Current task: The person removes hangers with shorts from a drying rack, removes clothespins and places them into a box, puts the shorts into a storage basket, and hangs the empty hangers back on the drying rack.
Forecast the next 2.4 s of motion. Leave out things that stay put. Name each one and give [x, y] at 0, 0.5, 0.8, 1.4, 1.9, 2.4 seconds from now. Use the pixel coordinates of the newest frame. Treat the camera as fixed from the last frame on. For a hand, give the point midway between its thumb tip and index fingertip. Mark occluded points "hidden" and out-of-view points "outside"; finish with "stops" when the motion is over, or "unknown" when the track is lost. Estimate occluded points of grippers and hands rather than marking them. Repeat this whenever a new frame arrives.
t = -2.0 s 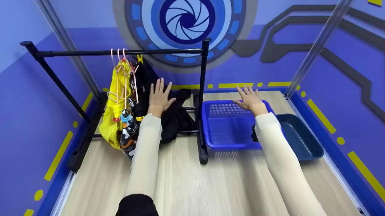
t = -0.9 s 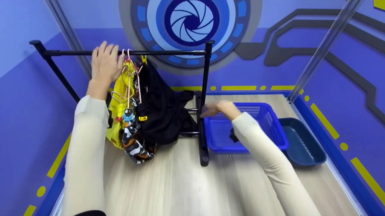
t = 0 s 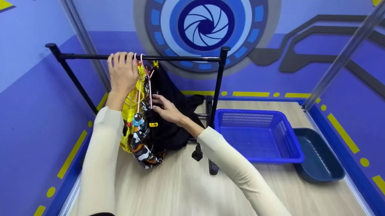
black garment: [171, 123] [174, 125] [176, 122] [187, 123] [201, 127] [220, 132]
pink wire hanger: [149, 87] [153, 84] [159, 80] [176, 76] [189, 77] [204, 84]
yellow clothespin: [153, 124] [163, 122] [172, 117] [190, 113] [210, 114] [246, 111]
yellow clothespin: [156, 64] [153, 64] [155, 64] [166, 63] [172, 60] [174, 68]
left hand: [137, 59] [137, 59] [137, 59] [136, 58] [158, 82] [167, 77]
right hand: [155, 103] [158, 105] [166, 100] [182, 97] [196, 96] [222, 96]

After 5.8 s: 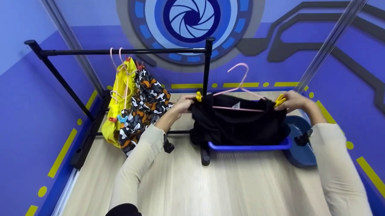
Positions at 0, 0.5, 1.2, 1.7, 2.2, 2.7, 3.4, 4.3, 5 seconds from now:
pink wire hanger: [239, 97] [231, 109] [229, 110] stops
yellow clothespin: [280, 101] [268, 110] [266, 106] [263, 102] [265, 101] [276, 93] [299, 104] [303, 144] [306, 150]
yellow clothespin: [199, 97] [194, 110] [191, 115] stops
left hand: [199, 102] [193, 115] [192, 123] [194, 124] [194, 124] [195, 123] [195, 122] [193, 125] [193, 121]
right hand: [278, 110] [267, 119] [265, 109] [261, 105] [264, 101] [278, 87] [299, 106] [308, 149] [308, 147]

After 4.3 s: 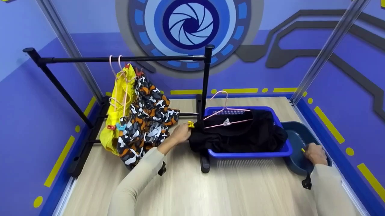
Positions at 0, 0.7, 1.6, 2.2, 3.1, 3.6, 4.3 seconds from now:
yellow clothespin: [304, 151] [307, 157] stops
yellow clothespin: [191, 124] [191, 124] [195, 124] [196, 125] [196, 126] [202, 120] [226, 121]
right hand: [309, 155] [309, 154] [240, 135] [199, 125] [196, 129] [202, 122] [226, 126]

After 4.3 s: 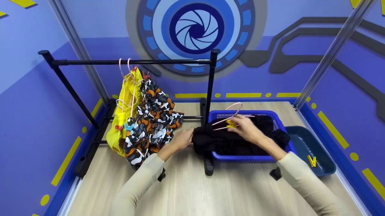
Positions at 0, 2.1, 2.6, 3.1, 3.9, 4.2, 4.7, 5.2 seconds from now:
pink wire hanger: [235, 119] [234, 121] [234, 120] [235, 122] [237, 121] [237, 121] [242, 116] [239, 120]
yellow clothespin: [230, 124] hidden hidden hidden [318, 162] stops
left hand: [196, 135] [196, 134] [196, 135] [197, 136] [201, 129] [205, 130] [207, 127] [206, 131]

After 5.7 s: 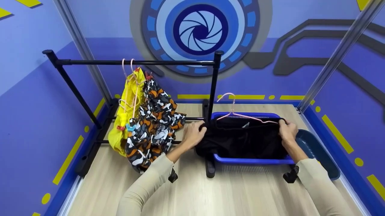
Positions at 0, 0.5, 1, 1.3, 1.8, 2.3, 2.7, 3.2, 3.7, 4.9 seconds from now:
pink wire hanger: [238, 119] [239, 115] [244, 115] [243, 113] [243, 117] [245, 122] [253, 122] [277, 123] [282, 117] [258, 129]
left hand: [207, 129] [208, 129] [212, 128] [213, 128] [212, 129] [215, 130] [211, 129] [206, 122] [227, 131] [147, 60]

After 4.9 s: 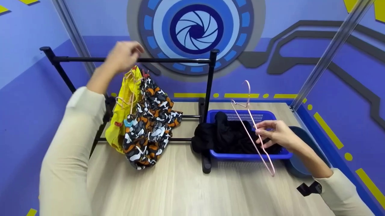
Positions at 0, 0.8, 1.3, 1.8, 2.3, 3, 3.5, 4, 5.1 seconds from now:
pink wire hanger: [251, 125] [235, 125] [233, 125] [205, 105] [190, 99] [173, 97] stops
left hand: [144, 58] [139, 61] [138, 62] [138, 62] [138, 62] [138, 62] [138, 61] [150, 64] [219, 127]
right hand: [255, 133] [244, 131] [244, 131] [213, 110] [194, 106] [178, 107] [190, 112] [234, 116] [248, 136]

